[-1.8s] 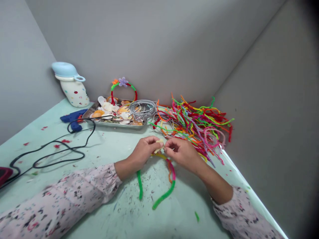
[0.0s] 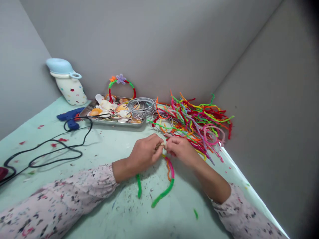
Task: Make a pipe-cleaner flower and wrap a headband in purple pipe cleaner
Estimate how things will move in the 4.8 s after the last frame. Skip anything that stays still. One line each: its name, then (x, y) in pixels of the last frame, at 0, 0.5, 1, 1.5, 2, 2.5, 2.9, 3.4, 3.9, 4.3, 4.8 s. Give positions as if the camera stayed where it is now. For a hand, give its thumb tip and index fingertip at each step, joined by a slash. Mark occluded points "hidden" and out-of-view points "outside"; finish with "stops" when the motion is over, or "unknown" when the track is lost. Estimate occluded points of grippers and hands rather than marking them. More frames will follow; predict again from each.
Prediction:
pale yellow pipe-cleaner flower: (164, 147) (163, 144) (163, 148) (166, 148) (163, 145) (165, 148) (164, 143) (164, 144) (162, 137) (161, 137) (163, 137)
left hand: (161, 147)/(163, 148) (164, 144)/(163, 147) (165, 148)/(164, 151) (163, 151)/(164, 152) (165, 144)/(163, 147) (162, 150)/(163, 152) (162, 144)/(162, 147) (165, 144)/(163, 146) (162, 140)/(160, 141) (162, 141)/(159, 144) (166, 142)/(165, 142)
right hand: (167, 146)/(169, 151) (171, 145)/(165, 141) (169, 151)/(166, 152) (168, 146)/(171, 150) (170, 145)/(166, 145) (167, 148)/(169, 152) (165, 147)/(164, 148) (166, 145)/(164, 145) (163, 141)/(163, 145) (165, 143)/(162, 140) (166, 140)/(164, 140)

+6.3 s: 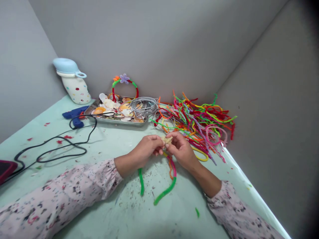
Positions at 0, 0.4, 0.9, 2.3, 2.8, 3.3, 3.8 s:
left hand: (165, 145)/(164, 146) (167, 146)/(165, 147) (166, 144)/(165, 146) (169, 138)/(164, 142) (165, 137)/(164, 140) (165, 141)/(165, 141) (167, 143)/(169, 145)

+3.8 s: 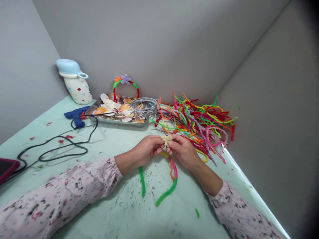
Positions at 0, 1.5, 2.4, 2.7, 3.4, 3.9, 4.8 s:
left hand: (167, 144)/(170, 146) (166, 140)/(166, 144) (169, 150)/(172, 151) (167, 142)/(166, 136) (170, 143)/(168, 145) (166, 138)/(164, 141) (170, 146)/(169, 149)

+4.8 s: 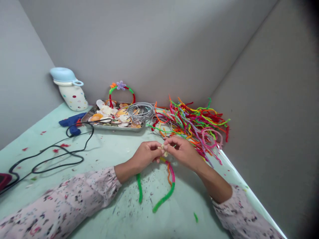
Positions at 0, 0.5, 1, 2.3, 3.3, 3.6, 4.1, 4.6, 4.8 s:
pale yellow pipe-cleaner flower: (164, 150) (161, 141) (161, 140) (162, 145) (160, 144) (158, 143) (159, 144) (159, 147) (159, 143)
left hand: (166, 150)/(165, 153) (163, 144)/(159, 144) (162, 144)/(162, 145) (163, 144)/(162, 146) (164, 146)/(163, 148) (163, 146)/(161, 148) (163, 147)/(162, 149) (164, 149)/(161, 154) (162, 146)/(161, 148)
right hand: (165, 146)/(163, 147) (168, 139)/(166, 136) (165, 142)/(162, 142) (166, 144)/(164, 146) (167, 148)/(164, 147) (166, 146)/(164, 145) (165, 145)/(165, 149) (164, 145)/(165, 150) (163, 145)/(162, 147)

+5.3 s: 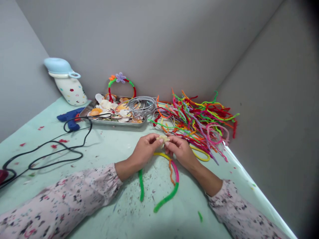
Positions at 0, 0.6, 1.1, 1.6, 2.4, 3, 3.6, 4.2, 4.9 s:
left hand: (165, 140)/(165, 142) (166, 139)/(163, 144) (166, 139)/(161, 145) (166, 139)/(163, 144) (164, 138)/(163, 141) (165, 139)/(165, 142) (169, 144)/(168, 144) (169, 146)/(169, 146) (168, 138)/(166, 144)
right hand: (166, 143)/(165, 145) (164, 144)/(162, 145) (166, 146)/(164, 146) (164, 145)/(163, 147) (163, 146)/(163, 147) (164, 147)/(164, 150) (164, 148)/(164, 152) (164, 150)/(164, 153) (162, 147)/(162, 151)

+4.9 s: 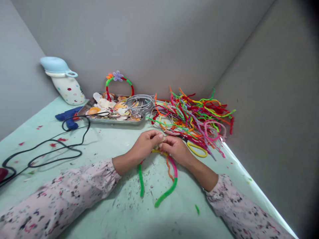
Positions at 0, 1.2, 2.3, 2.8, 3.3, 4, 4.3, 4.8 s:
pale yellow pipe-cleaner flower: (161, 138) (164, 135) (162, 135) (164, 139) (165, 141) (164, 136) (159, 132) (161, 133)
left hand: (165, 136)/(164, 141) (162, 136)/(159, 137) (164, 139)/(162, 138) (164, 141)/(164, 141) (166, 141)/(166, 141) (166, 140)/(164, 142) (160, 136)/(158, 138) (161, 138)/(159, 141)
right hand: (160, 145)/(160, 148) (163, 141)/(161, 139) (165, 136)/(165, 136) (166, 135)/(164, 135) (165, 134)/(164, 136) (167, 132)/(167, 137) (163, 137)/(162, 139) (165, 137)/(165, 139)

